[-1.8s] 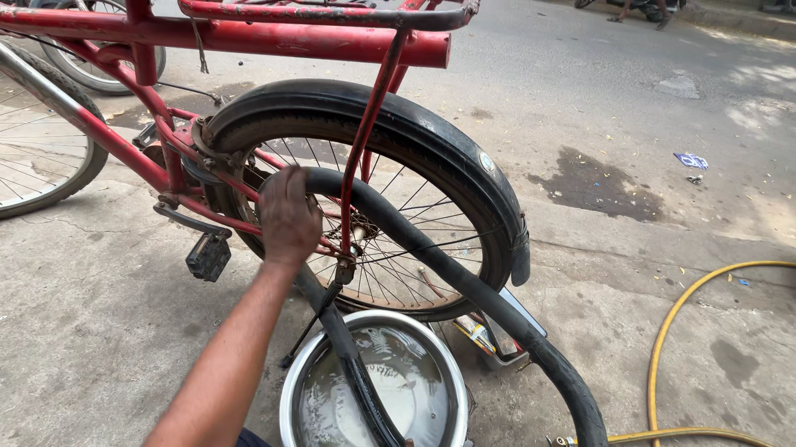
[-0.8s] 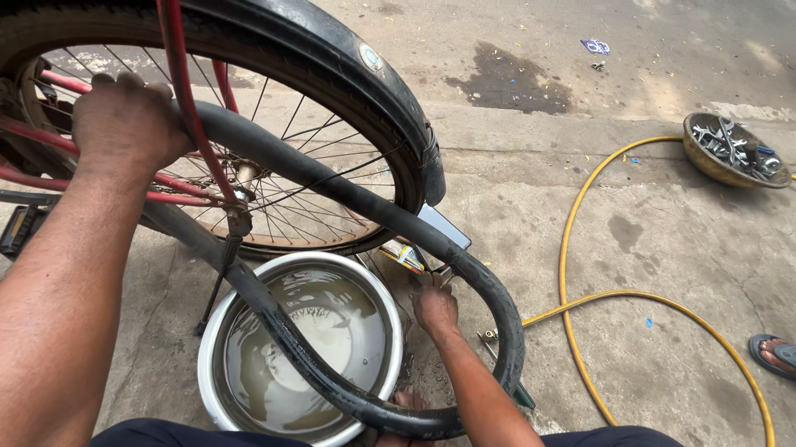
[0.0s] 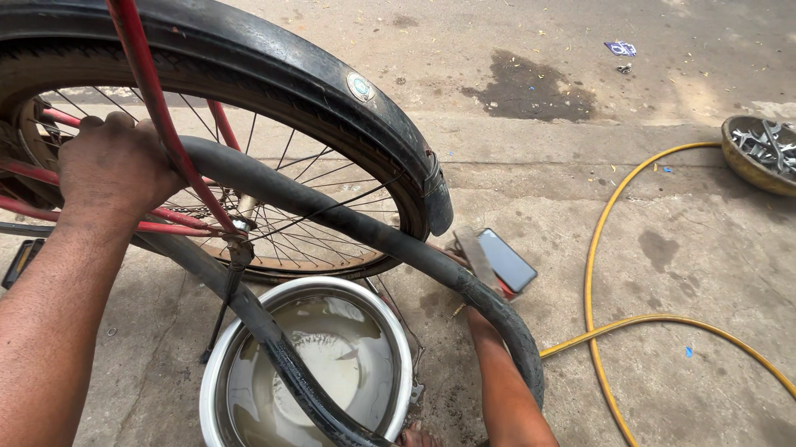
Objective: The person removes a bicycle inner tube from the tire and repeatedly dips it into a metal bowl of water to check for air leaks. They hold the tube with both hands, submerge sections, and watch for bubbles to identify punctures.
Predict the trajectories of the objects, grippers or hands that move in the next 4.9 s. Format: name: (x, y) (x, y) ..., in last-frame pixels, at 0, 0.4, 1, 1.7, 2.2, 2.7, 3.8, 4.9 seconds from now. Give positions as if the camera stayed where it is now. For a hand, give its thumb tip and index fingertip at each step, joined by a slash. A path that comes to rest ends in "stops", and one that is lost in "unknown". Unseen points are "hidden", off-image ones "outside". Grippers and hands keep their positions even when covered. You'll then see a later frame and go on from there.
black bicycle inner tube: (363, 228) (364, 228) (353, 215) (328, 187) (322, 186) (324, 183) (344, 184) (371, 184)
small repair kit box with phone on top: (495, 268) (470, 305) stops
left hand: (200, 170)/(140, 150) (210, 163)/(154, 143) (206, 156)/(179, 138) (33, 188)/outside (70, 106)/(0, 91) (112, 137)/(38, 120) (283, 337)/(280, 301) (286, 348)/(284, 309)
right hand: (472, 287)/(468, 283) (411, 335)/(434, 327) (357, 151)/(394, 71) (355, 150)/(382, 97) (347, 145)/(385, 102) (340, 139)/(377, 103) (343, 136)/(383, 98) (366, 134)/(387, 115)

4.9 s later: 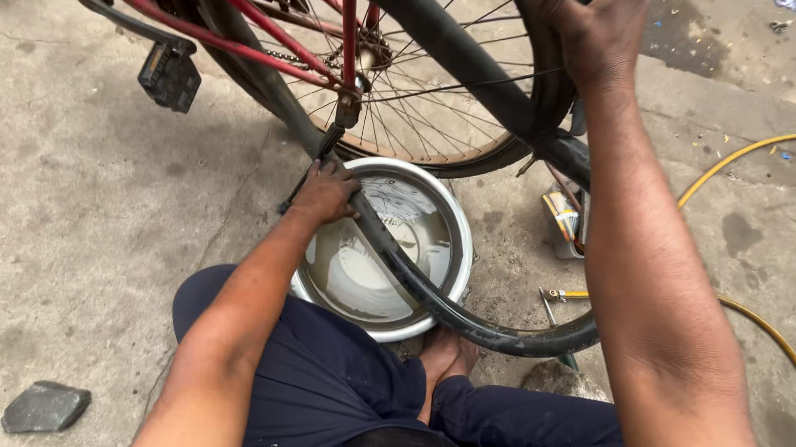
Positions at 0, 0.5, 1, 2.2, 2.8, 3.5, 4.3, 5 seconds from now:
black bicycle inner tube: (479, 77) (491, 92) (493, 97) (489, 92) (487, 88) (487, 88) (458, 55) (448, 43)
left hand: (359, 222)/(361, 187) (360, 204)/(364, 186) (359, 201)/(363, 187) (361, 201)/(364, 188) (362, 203)/(363, 189) (360, 202)/(364, 187) (325, 135)/(312, 116) outside

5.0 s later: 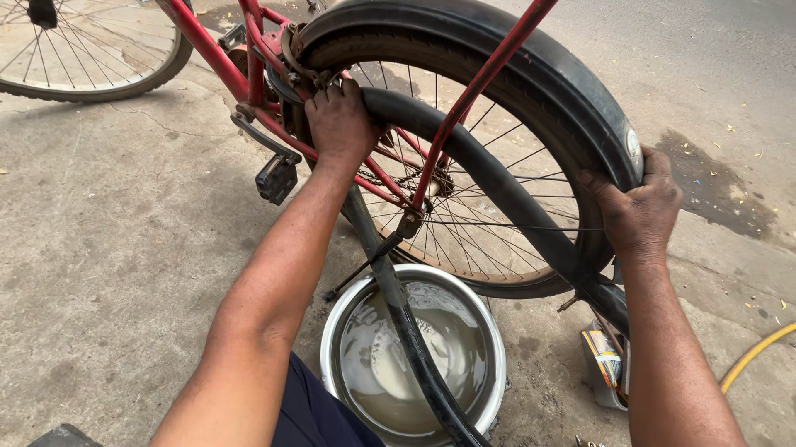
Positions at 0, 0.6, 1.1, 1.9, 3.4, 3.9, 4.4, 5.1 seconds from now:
black bicycle inner tube: (500, 186) (506, 193) (505, 197) (501, 196) (531, 220) (541, 229) (540, 228) (533, 221)
left hand: (381, 123)/(347, 87) (402, 153)/(371, 114) (375, 121)/(365, 100) (380, 153)/(352, 111) (394, 301)/(400, 290) stops
right hand: (578, 170)/(629, 154) (580, 172)/(624, 154) (581, 179)/(625, 155) (575, 173)/(623, 151) (609, 184)/(614, 191) unknown

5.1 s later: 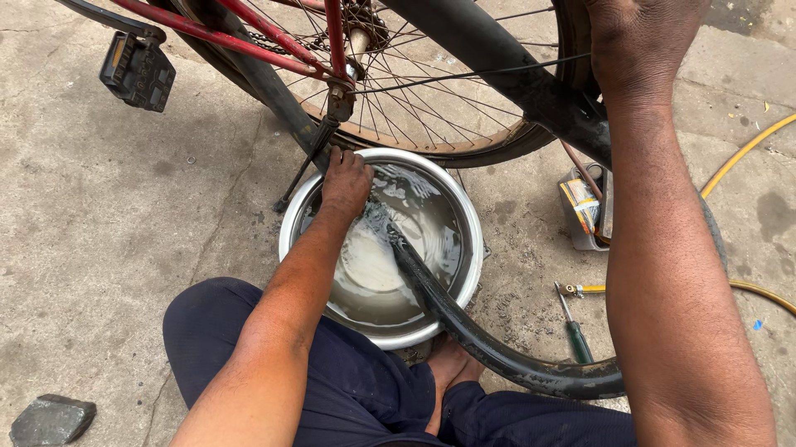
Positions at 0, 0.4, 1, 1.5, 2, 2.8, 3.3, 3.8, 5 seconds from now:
black bicycle inner tube: (498, 60) (499, 59) (498, 58) (498, 60) (497, 57) (496, 56) (497, 56) (497, 57) (471, 45)

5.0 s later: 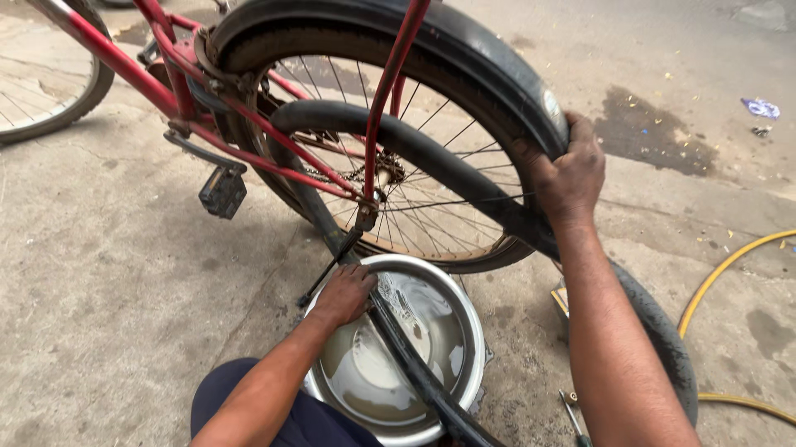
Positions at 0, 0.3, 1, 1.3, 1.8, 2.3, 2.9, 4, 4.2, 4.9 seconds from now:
black bicycle inner tube: (466, 184) (461, 177) (453, 173) (458, 182) (445, 178) (441, 168) (454, 186) (457, 194) (458, 195) (461, 176)
left hand: (369, 300)/(374, 280) (336, 160)/(317, 118) (296, 89)/(292, 77) (290, 106)/(285, 94) (299, 118)/(277, 90) (316, 139)/(287, 101) (309, 184)/(289, 183) (299, 163)/(260, 146) (298, 162)/(283, 156) (304, 153)/(282, 131)
right hand: (514, 138)/(560, 117) (513, 136)/(555, 117) (527, 149)/(562, 117) (522, 147)/(561, 119) (513, 149)/(553, 118) (520, 149)/(557, 124) (524, 152)/(563, 127) (511, 154)/(551, 129) (513, 149)/(553, 126) (551, 158)/(575, 130)

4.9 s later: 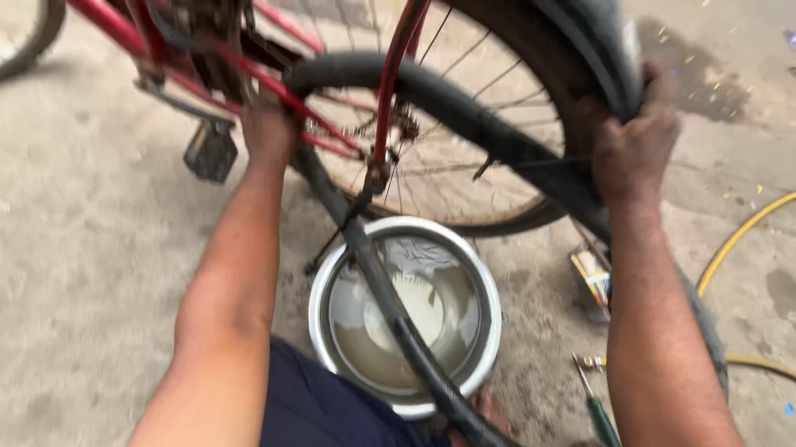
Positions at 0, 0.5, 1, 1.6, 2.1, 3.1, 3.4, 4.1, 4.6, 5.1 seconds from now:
black bicycle inner tube: (479, 127) (478, 123) (481, 121) (486, 122) (494, 131) stops
left hand: (300, 100)/(272, 73) (329, 188)/(317, 157) (364, 261)/(367, 243) (372, 255)/(375, 237) stops
right hand: (596, 107)/(630, 72) (565, 98)/(614, 54) (577, 97)/(622, 49) (619, 77)/(623, 58) (626, 88)/(636, 58) (630, 94)/(629, 69) (627, 95)/(630, 71) (629, 97)/(634, 71) (630, 99)/(635, 74) (625, 92)/(634, 68)

